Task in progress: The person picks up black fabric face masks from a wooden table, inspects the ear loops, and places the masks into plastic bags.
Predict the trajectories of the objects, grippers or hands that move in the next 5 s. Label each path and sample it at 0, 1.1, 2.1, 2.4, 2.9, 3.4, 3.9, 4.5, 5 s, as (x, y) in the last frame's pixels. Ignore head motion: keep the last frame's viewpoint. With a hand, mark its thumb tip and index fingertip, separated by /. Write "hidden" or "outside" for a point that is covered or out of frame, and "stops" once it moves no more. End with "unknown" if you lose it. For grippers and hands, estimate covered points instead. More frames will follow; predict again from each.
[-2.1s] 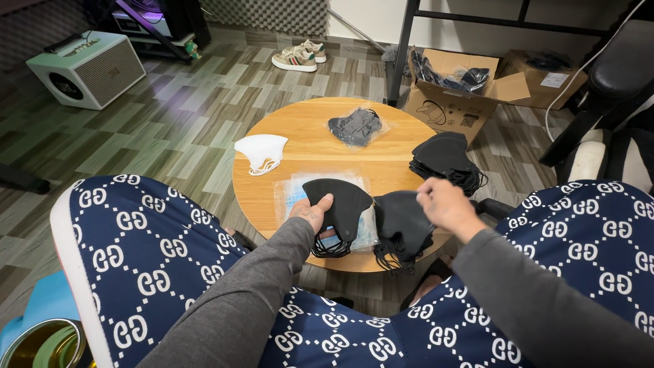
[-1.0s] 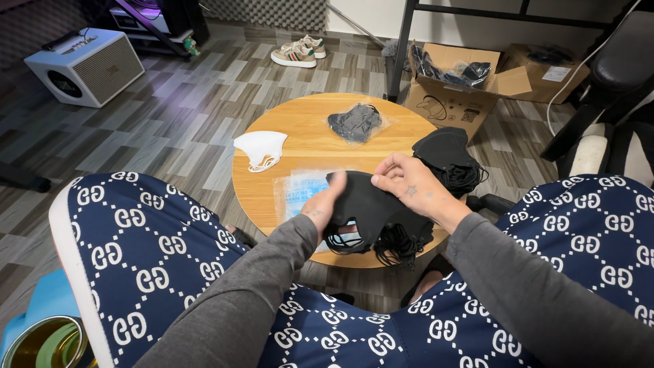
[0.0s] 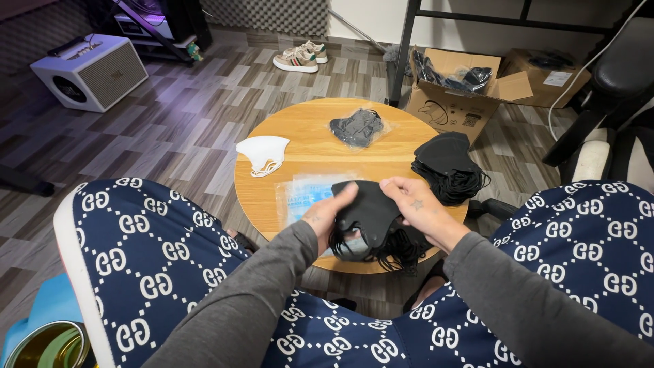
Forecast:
stack of black face masks: (366, 211) (339, 202) (340, 202) (340, 202) (339, 201) (340, 197) (359, 204) (365, 204) (351, 201)
black face mask: hidden (397, 219) (401, 218) (405, 217) (420, 199) (362, 205) (366, 205) hidden hidden
left hand: (363, 184)/(360, 196) (339, 191)/(332, 196) (338, 191)/(332, 194) (336, 191)/(333, 196) (340, 190)/(328, 194) (351, 192)/(349, 198) (356, 186)/(359, 194) (331, 173)/(340, 169) (347, 196)/(340, 201)
right hand: (384, 186)/(377, 193) (408, 229)/(417, 203) (414, 222)/(421, 212) (406, 227)/(426, 201) (433, 183)/(429, 185) (379, 188)/(379, 183) (376, 184)/(380, 176) (380, 185)/(368, 193) (385, 182)/(387, 199)

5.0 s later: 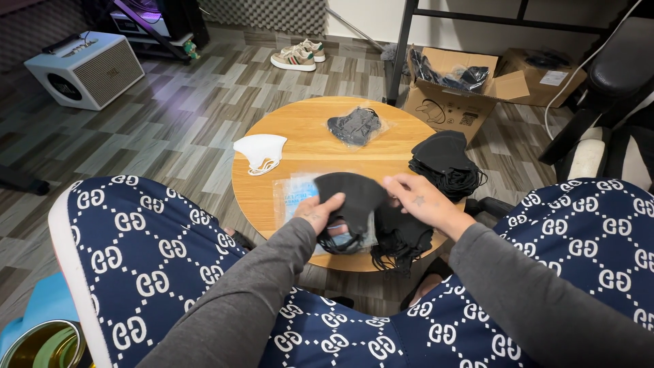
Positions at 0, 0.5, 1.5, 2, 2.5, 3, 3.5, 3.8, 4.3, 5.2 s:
stack of black face masks: (349, 199) (340, 200) (340, 199) (336, 187) (347, 202) (359, 204) (361, 205) (361, 203) (336, 197) (338, 201)
black face mask: (400, 225) (400, 225) (403, 212) (366, 214) (364, 204) (362, 206) hidden hidden hidden hidden
left hand: (346, 194)/(339, 199) (334, 194)/(332, 198) (336, 195)/(330, 198) (347, 196)/(346, 200) (359, 197)/(357, 209) (349, 189)/(353, 201) (331, 173)/(338, 172) (345, 174)/(344, 181) (327, 192)/(324, 196) (337, 195)/(329, 197)
right hand: (384, 181)/(386, 198) (400, 223)/(408, 207) (420, 195)/(417, 193) (374, 189)/(370, 195) (375, 186)/(378, 184) (370, 185)/(369, 184) (374, 184)/(365, 193) (373, 179)/(366, 189) (396, 211)/(401, 201) (402, 234)/(414, 209)

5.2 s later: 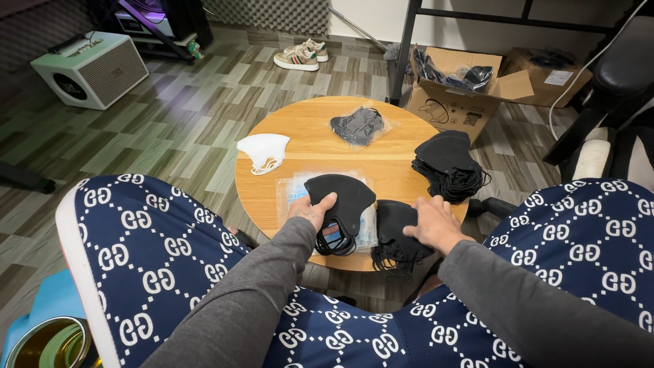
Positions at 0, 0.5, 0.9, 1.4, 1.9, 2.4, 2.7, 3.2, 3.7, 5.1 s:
stack of black face masks: (341, 199) (343, 198) (342, 193) (358, 205) (365, 204) (366, 204) (366, 207) (342, 202) stops
black face mask: (396, 220) (420, 202) (364, 208) (370, 204) hidden hidden hidden hidden hidden hidden
black face mask: hidden hidden hidden hidden hidden hidden hidden (393, 222) (393, 222) (418, 209)
left hand: (340, 193)/(332, 196) (337, 192)/(333, 196) (351, 197)/(346, 201) (346, 172)/(357, 194) (361, 183)/(357, 191) (334, 167)/(345, 168) (365, 197)/(358, 204) (338, 194)/(331, 200) stops
right hand: (405, 233)/(417, 208) (423, 181)/(419, 181) (376, 190)/(375, 185) (377, 188)/(380, 184) (378, 181)/(372, 187) (381, 183)/(370, 189) (377, 181)/(370, 190) (396, 223)/(402, 207) (403, 227)/(408, 208) (420, 192)/(417, 189)

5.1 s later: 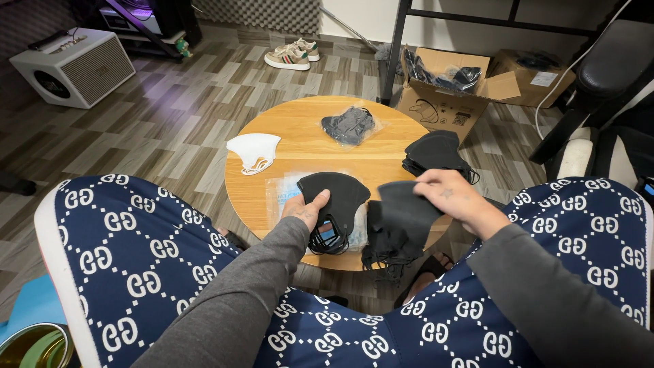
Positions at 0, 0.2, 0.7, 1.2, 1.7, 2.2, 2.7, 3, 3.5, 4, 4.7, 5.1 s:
stack of black face masks: (335, 197) (328, 187) (349, 202) (357, 199) (355, 204) (343, 200) (335, 199) (335, 199) (336, 198) (336, 197) (341, 200) (351, 204)
black face mask: (409, 206) (367, 215) (364, 201) (360, 201) hidden hidden hidden hidden hidden hidden hidden hidden
black face mask: hidden hidden hidden hidden hidden (390, 223) (390, 223) (390, 223) (400, 209) (413, 194) (358, 203) (360, 204)
left hand: (331, 191)/(325, 194) (340, 188)/(334, 192) (351, 175)/(345, 192) (350, 183)/(350, 190) (323, 171)/(334, 169) (338, 195)/(331, 199) (328, 196)/(327, 200) (331, 195)/(328, 200) (333, 194)/(330, 199) (329, 193)/(327, 196) (357, 201)/(354, 208) (324, 163)/(350, 189)
right hand: (411, 189)/(408, 187) (374, 194)/(363, 198) (373, 187)/(378, 183) (370, 179)/(367, 185) (369, 185)/(359, 191) (380, 180)/(377, 195) (398, 228)/(408, 206) (398, 229)/(412, 205) (411, 199)/(414, 192) (424, 175)/(420, 178) (372, 189)/(375, 183) (376, 185)/(378, 180)

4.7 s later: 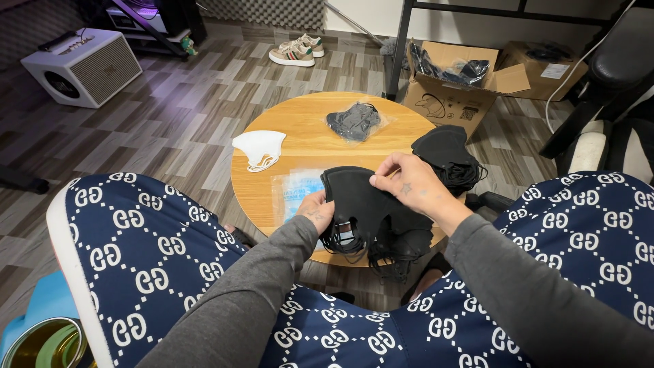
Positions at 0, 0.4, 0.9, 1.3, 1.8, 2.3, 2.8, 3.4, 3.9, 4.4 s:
stack of black face masks: (345, 196) (356, 199) (361, 196) (360, 201) (358, 203) (343, 199) (343, 200) (343, 200) (343, 200) (337, 194)
black face mask: hidden hidden hidden hidden hidden (390, 215) (390, 215) (392, 215) (395, 212) (425, 179)
left hand: (361, 197)/(358, 204) (328, 158)/(355, 185) (338, 164)/(342, 175) (328, 164)/(339, 163) (357, 191)/(346, 197) (335, 189)/(327, 195) (336, 192)/(328, 195) (334, 193)/(331, 197) (337, 192)/(335, 197) (331, 185)/(323, 189)
right hand: (377, 184)/(380, 179) (380, 181)/(382, 175) (377, 175)/(371, 183) (373, 179)/(363, 191) (375, 181)/(371, 187) (394, 221)/(405, 201) (398, 223)/(404, 207) (399, 212)/(404, 212) (400, 224)/(414, 202) (449, 163)/(444, 156)

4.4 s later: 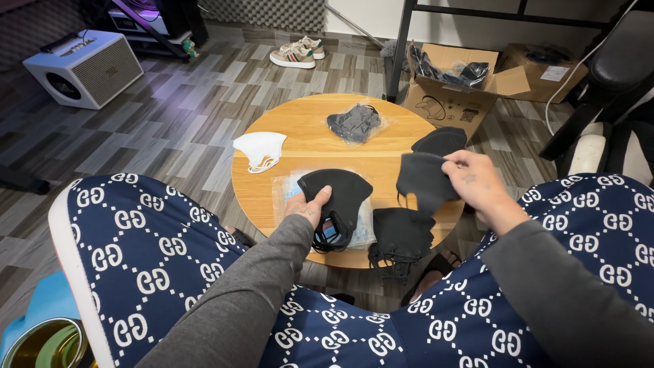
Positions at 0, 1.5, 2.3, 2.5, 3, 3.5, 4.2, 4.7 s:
stack of black face masks: (337, 195) (363, 202) (357, 204) (343, 196) (340, 196) (340, 195) (341, 197) (339, 191)
black face mask: (402, 228) (402, 228) (402, 228) (402, 228) (402, 228) (402, 228) (392, 220) (422, 178)
left hand: (331, 186)/(322, 190) (334, 163)/(334, 157) (358, 197)/(352, 206) (338, 193)/(329, 199) (339, 191)/(332, 196) (339, 190)/(333, 195) (339, 193)/(334, 196) (334, 187)/(329, 189)
right hand: (448, 164)/(444, 157) (373, 178)/(366, 190) (366, 180)/(362, 191) (393, 198)/(395, 201) (400, 232)/(416, 207) (399, 232)/(413, 213) (400, 230)/(420, 205) (444, 166)/(444, 160)

